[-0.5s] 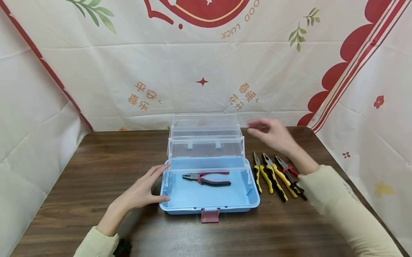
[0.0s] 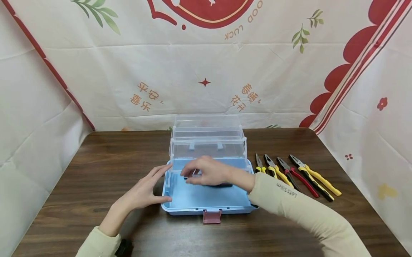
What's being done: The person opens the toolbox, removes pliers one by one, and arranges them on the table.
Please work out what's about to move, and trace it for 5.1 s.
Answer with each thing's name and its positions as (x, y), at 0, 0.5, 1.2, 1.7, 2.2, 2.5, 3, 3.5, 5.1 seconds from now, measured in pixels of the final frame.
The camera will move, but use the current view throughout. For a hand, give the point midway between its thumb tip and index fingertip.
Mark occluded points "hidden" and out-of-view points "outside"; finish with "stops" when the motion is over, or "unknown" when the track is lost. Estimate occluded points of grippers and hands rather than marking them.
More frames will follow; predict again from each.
red and black combination pliers: (207, 181) (207, 181) (208, 186) (210, 193) (212, 196) (212, 198) (210, 199) (207, 194) (298, 149)
right hand: (191, 179) (196, 190) (204, 187) (210, 194) (213, 199) (212, 200) (210, 201) (206, 196) (299, 142)

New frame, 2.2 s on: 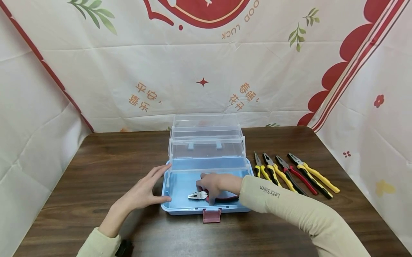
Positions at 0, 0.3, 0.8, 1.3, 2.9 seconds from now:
red and black combination pliers: (211, 195) (212, 197) (210, 198) (206, 193) (297, 147)
right hand: (212, 198) (212, 199) (209, 200) (206, 195) (297, 140)

